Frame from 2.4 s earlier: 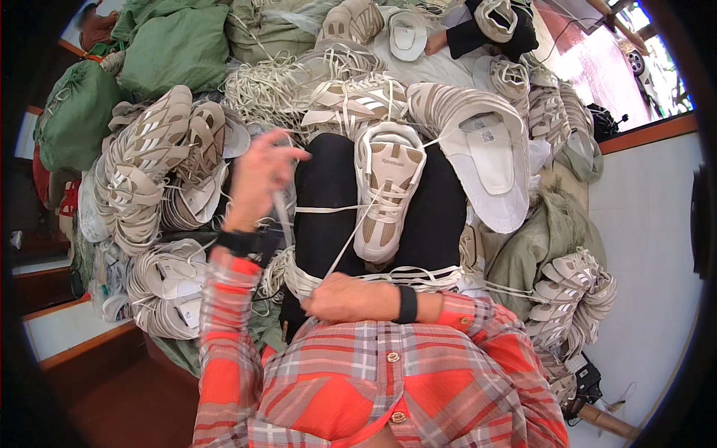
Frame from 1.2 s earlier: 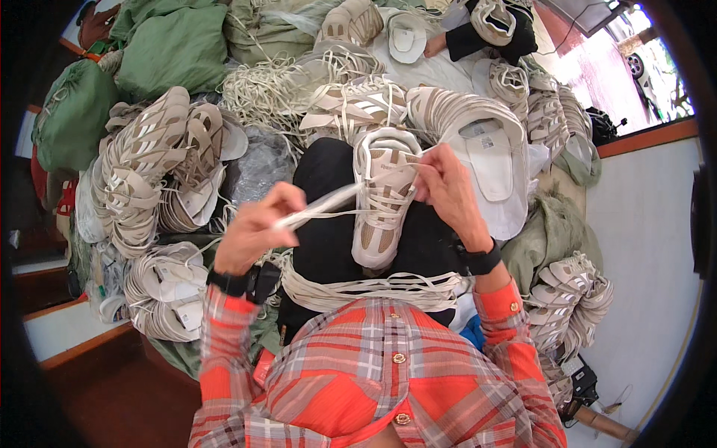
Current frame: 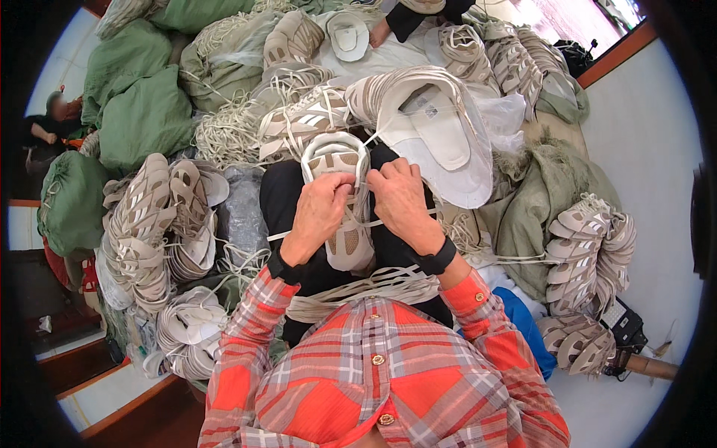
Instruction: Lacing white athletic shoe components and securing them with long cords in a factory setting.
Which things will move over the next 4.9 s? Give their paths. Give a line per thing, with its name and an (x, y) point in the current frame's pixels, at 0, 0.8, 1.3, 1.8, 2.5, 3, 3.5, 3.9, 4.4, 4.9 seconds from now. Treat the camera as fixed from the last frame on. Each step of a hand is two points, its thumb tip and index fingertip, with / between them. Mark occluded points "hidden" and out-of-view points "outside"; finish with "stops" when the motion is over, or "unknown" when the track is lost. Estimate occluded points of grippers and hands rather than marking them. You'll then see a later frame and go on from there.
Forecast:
beige and white sneaker upper: (342, 202) (342, 208) (337, 203) (325, 197) (325, 197) (324, 199) (339, 215) (337, 199) stops
flat white shoelace: (354, 202) (356, 201) (337, 193) (337, 198) (288, 194) (327, 203) (337, 220) (315, 189) (331, 184) (338, 200)
left hand: (346, 185)/(350, 176) (351, 181)/(351, 178) (306, 186)/(307, 193) (297, 184)/(304, 189) (148, 176)/(153, 166) (306, 182)/(307, 184) (317, 194)/(319, 204) (253, 195)/(258, 198) (297, 199)/(291, 195) (310, 219)/(304, 223)
right hand: (383, 191)/(376, 182) (370, 190)/(367, 178) (379, 195)/(378, 188) (399, 239)/(409, 225) (307, 204)/(309, 202) (345, 174)/(337, 166) (328, 190)/(324, 183) (367, 137)/(370, 137) (406, 120)/(394, 120) (404, 155)/(400, 148)

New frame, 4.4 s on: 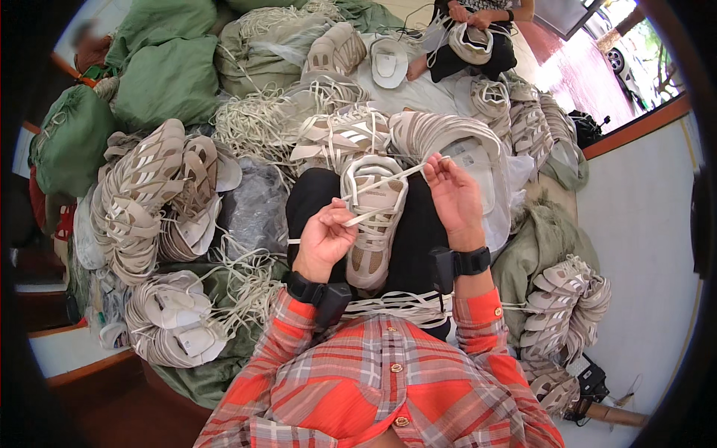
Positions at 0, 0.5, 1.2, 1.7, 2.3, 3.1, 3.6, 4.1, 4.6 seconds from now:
flat white shoelace: (372, 199) (370, 216) (343, 216) (366, 262) (367, 212) (363, 200) (373, 220) (390, 230) (381, 225)
left hand: (333, 205)/(328, 200) (340, 227)/(332, 230) (149, 293)/(152, 297) (132, 224)/(139, 220) (348, 227)/(344, 228) (354, 229)/(351, 225) (358, 228)/(353, 242) (354, 229)/(354, 220) (370, 232)/(372, 218)
right hand: (454, 161)/(444, 158) (446, 190)/(442, 183) (413, 188)/(417, 203) (327, 344)/(331, 336) (363, 251)/(365, 228) (365, 227)/(368, 220) (406, 172)/(398, 171) (656, 293)/(655, 287) (406, 232)/(405, 230)

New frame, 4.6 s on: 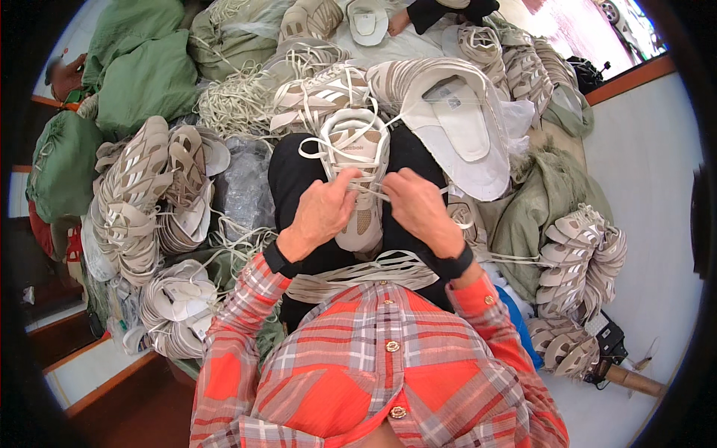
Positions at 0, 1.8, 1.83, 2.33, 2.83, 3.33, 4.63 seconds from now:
beige and white sneaker upper: (357, 179) (350, 182) (350, 182) (350, 182) (341, 175) (344, 177) (350, 178)
flat white shoelace: (365, 187) (362, 187) (363, 187) (340, 182) (338, 212) (346, 163) (341, 166)
left hand: (354, 195)/(355, 181) (348, 196)/(346, 205) (330, 188)/(330, 195) (40, 239)/(41, 244) (233, 176)/(239, 166) (327, 180)/(322, 179) (338, 179)/(334, 180)
right hand: (394, 191)/(392, 189) (398, 201)/(407, 198) (402, 206)/(410, 203) (362, 174)/(361, 171) (341, 191)/(344, 189) (345, 205)/(346, 177) (346, 185)/(349, 176)

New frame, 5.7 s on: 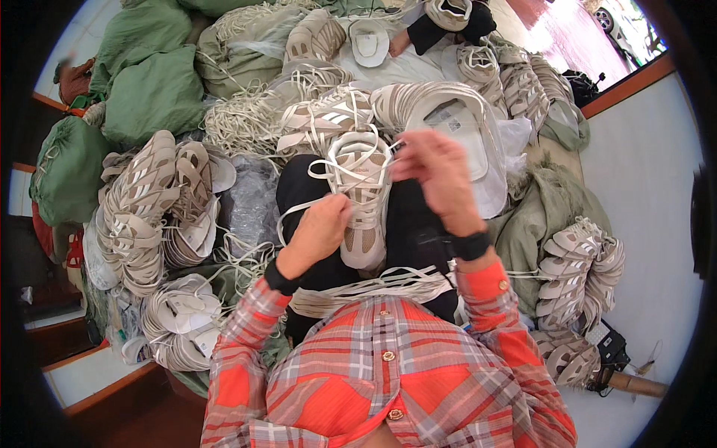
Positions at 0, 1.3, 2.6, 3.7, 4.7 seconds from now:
flat white shoelace: (361, 190) (341, 191) (358, 192) (362, 189) (355, 192)
right hand: (436, 138)/(422, 134) (568, 123)/(556, 114) (373, 195)/(374, 193) (377, 196)/(376, 190) (377, 207)/(368, 193)

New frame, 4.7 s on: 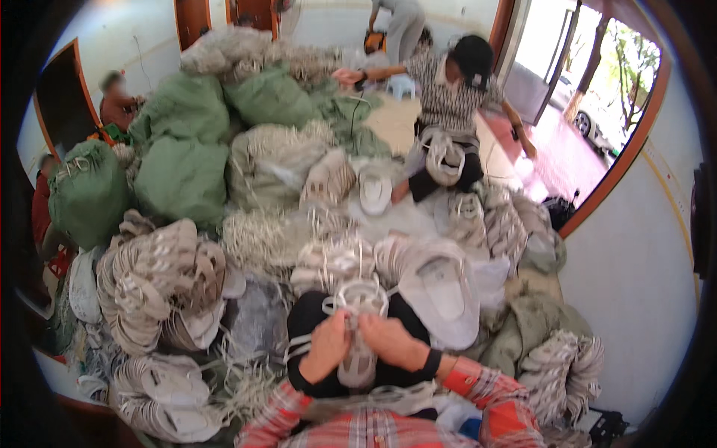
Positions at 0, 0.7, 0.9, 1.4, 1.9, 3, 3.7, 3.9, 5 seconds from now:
flat white shoelace: (354, 320) (361, 323) (364, 323) (362, 324) (401, 352) (367, 324) (369, 324) (367, 327) (363, 320)
left hand: (349, 327)/(346, 314) (322, 359)/(320, 369) (327, 334)/(326, 335) (339, 320)/(340, 313) (394, 358)/(399, 354) (360, 325)/(363, 318) (366, 312)/(365, 315) (366, 315)/(365, 314) (191, 261)/(187, 266)
right hand: (371, 333)/(365, 322) (383, 335)/(388, 341) (466, 339)/(474, 340) (555, 346)/(554, 352) (567, 346)/(567, 341) (381, 326)/(382, 324) (380, 325)/(383, 322) (378, 328)/(380, 324) (388, 354)/(391, 349)

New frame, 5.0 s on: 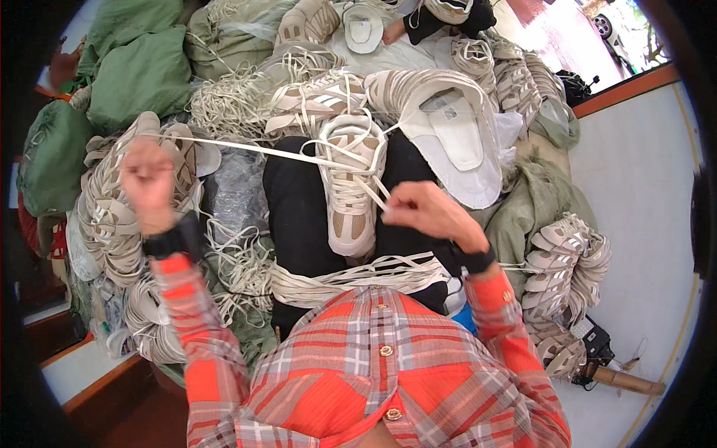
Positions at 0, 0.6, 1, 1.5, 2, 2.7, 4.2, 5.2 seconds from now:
flat white shoelace: (354, 174) (346, 204) (335, 182) (336, 178) (320, 164) (340, 177) (338, 174) (343, 164)
left hand: (134, 155)/(132, 163) (211, 157)/(216, 145) (318, 171)/(318, 170) (323, 165)/(322, 175) (291, 176)/(298, 188) (322, 166)/(325, 173) (316, 202)/(324, 204) (327, 196)/(330, 195)
right hand: (389, 220)/(393, 214) (317, 256)/(320, 246) (348, 171)/(348, 164) (340, 161)/(338, 160) (391, 116)/(397, 113) (337, 164)/(337, 162) (393, 65)/(383, 64) (484, 53)/(478, 61)

